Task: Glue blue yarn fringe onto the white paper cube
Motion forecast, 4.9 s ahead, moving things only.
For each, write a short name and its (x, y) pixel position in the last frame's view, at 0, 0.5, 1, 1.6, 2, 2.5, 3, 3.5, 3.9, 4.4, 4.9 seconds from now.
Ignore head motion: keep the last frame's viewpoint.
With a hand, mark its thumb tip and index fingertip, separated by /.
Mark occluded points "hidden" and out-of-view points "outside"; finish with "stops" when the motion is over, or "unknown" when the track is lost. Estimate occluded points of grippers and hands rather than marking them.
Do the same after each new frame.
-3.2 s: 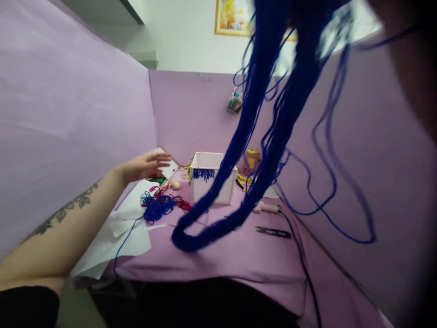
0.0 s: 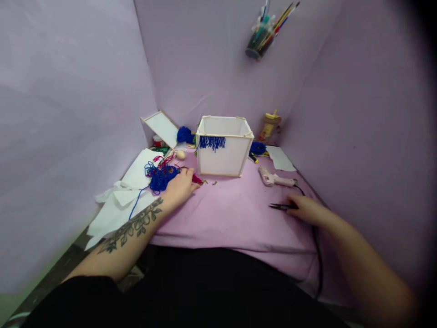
black thread snips: (285, 207) (271, 198) (276, 208) (277, 213) (272, 212) (217, 186) (246, 169) (249, 166) (245, 174) (244, 172) (245, 167)
left hand: (197, 184)/(193, 174) (223, 228)/(222, 230) (206, 207)/(214, 201) (129, 237)/(110, 252) (131, 223)/(129, 237) (191, 176)/(194, 184) (228, 186)/(227, 173) unknown
right hand: (288, 211)/(288, 211) (271, 202)/(275, 202) (275, 213)/(280, 212) (274, 217)/(275, 217) (265, 217)/(265, 211) (201, 196)/(203, 198) (234, 175)/(236, 178) (235, 174)/(237, 176) (233, 180)/(235, 183) (238, 179)/(239, 183) (246, 167)/(241, 173)

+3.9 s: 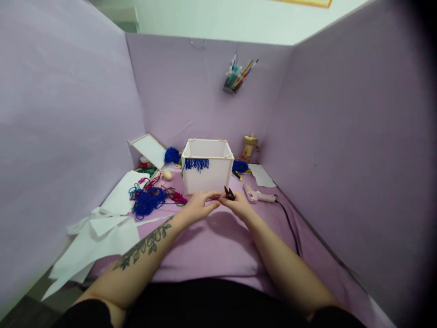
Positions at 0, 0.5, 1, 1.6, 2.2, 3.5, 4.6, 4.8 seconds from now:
black thread snips: (229, 194) (229, 192) (230, 187) (215, 204) (211, 203) (245, 211) stops
short blue yarn piece: hidden hidden hidden hidden hidden (202, 194) (210, 198) (211, 200)
left hand: (219, 203)/(223, 197) (204, 201)/(206, 205) (202, 202)/(204, 205) (204, 201)/(205, 206) (205, 202)/(205, 207) (209, 198)/(206, 201) (211, 201)/(209, 209) (209, 203)/(210, 210)
right hand: (219, 200)/(221, 204) (224, 199)/(226, 203) (230, 187)/(227, 193) (215, 206)/(217, 205) (213, 204)/(217, 205) (211, 206)/(205, 207) (213, 199)/(213, 198) (212, 199)/(215, 197)

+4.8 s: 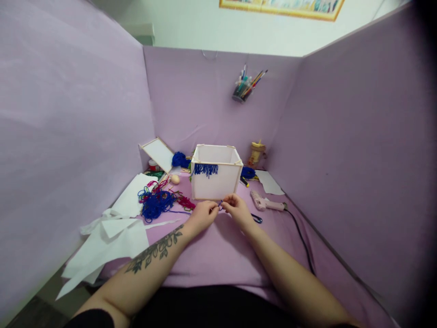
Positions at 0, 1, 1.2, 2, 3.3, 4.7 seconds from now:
left hand: (218, 208)/(218, 215) (216, 208)/(215, 213) (218, 209)/(214, 213) (220, 205)/(218, 212) (215, 201)/(213, 206) (210, 198)/(209, 200)
right hand: (221, 204)/(223, 202) (220, 208)/(218, 209) (219, 209)/(218, 212) (223, 204)/(223, 211) (223, 202)/(219, 202) (226, 200)/(229, 206)

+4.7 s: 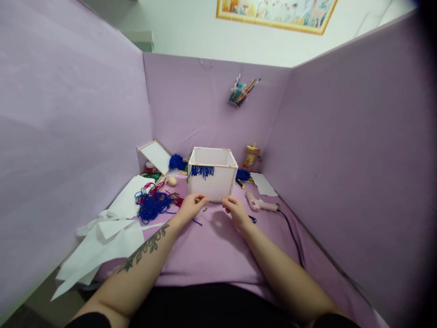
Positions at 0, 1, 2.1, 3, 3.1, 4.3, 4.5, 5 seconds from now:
pink hot glue gun: (258, 204) (258, 204) (258, 204) (258, 204) (258, 204) (232, 193) (228, 199) (226, 201)
short blue yarn piece: (214, 202) (214, 207) (212, 212) (214, 208) (213, 207) (206, 200) stops
left hand: (207, 199)/(206, 201) (216, 203)/(216, 206) (213, 206)/(213, 205) (211, 210)/(212, 215) (210, 210)/(211, 214) (205, 203)/(207, 206) stops
right hand: (222, 201)/(225, 207) (212, 207)/(211, 212) (216, 209)/(213, 210) (219, 206)/(217, 207) (223, 205)/(221, 205) (224, 203)/(225, 201) (222, 208)/(225, 208) (222, 210)/(224, 211)

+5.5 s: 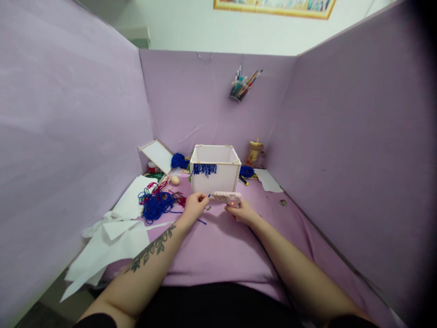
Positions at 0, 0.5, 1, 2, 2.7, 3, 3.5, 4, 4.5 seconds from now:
pink hot glue gun: (229, 199) (229, 198) (229, 198) (243, 189) (257, 184) (256, 184) (255, 185) (254, 185) (246, 186)
short blue yarn piece: (208, 196) (208, 195) (207, 195) (211, 195) (222, 168) (219, 168) stops
left hand: (207, 199)/(207, 203) (207, 198)/(207, 202) (208, 198)/(207, 201) (214, 198)/(212, 200) (224, 171)/(222, 172) (219, 170)/(218, 171) (219, 169)/(217, 170) (218, 167)/(217, 169) (218, 173)/(217, 174)
right hand: (226, 209)/(229, 210) (226, 209)/(228, 210) (226, 208)/(228, 209) (234, 196)/(235, 194) (244, 190)/(244, 189) (243, 191)/(244, 189) (242, 192)/(242, 189) (242, 193)/(242, 189) (236, 193)/(234, 183)

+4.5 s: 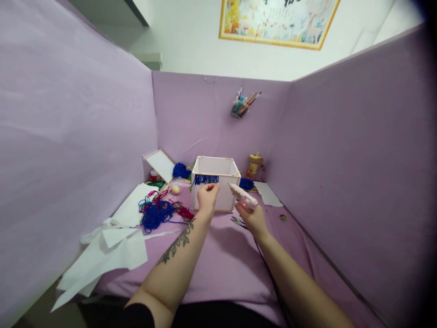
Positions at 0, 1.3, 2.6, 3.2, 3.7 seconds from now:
pink hot glue gun: (244, 198) (251, 188) (254, 213) (257, 211) (257, 211)
left hand: (218, 184)/(218, 185) (218, 192)/(220, 194) (202, 213)/(201, 217) (205, 211)/(205, 214) (209, 214)/(208, 217)
right hand: (235, 204)/(234, 194) (241, 194)/(242, 192) (255, 223)/(257, 215) (244, 226)/(246, 226) (241, 228)/(241, 226)

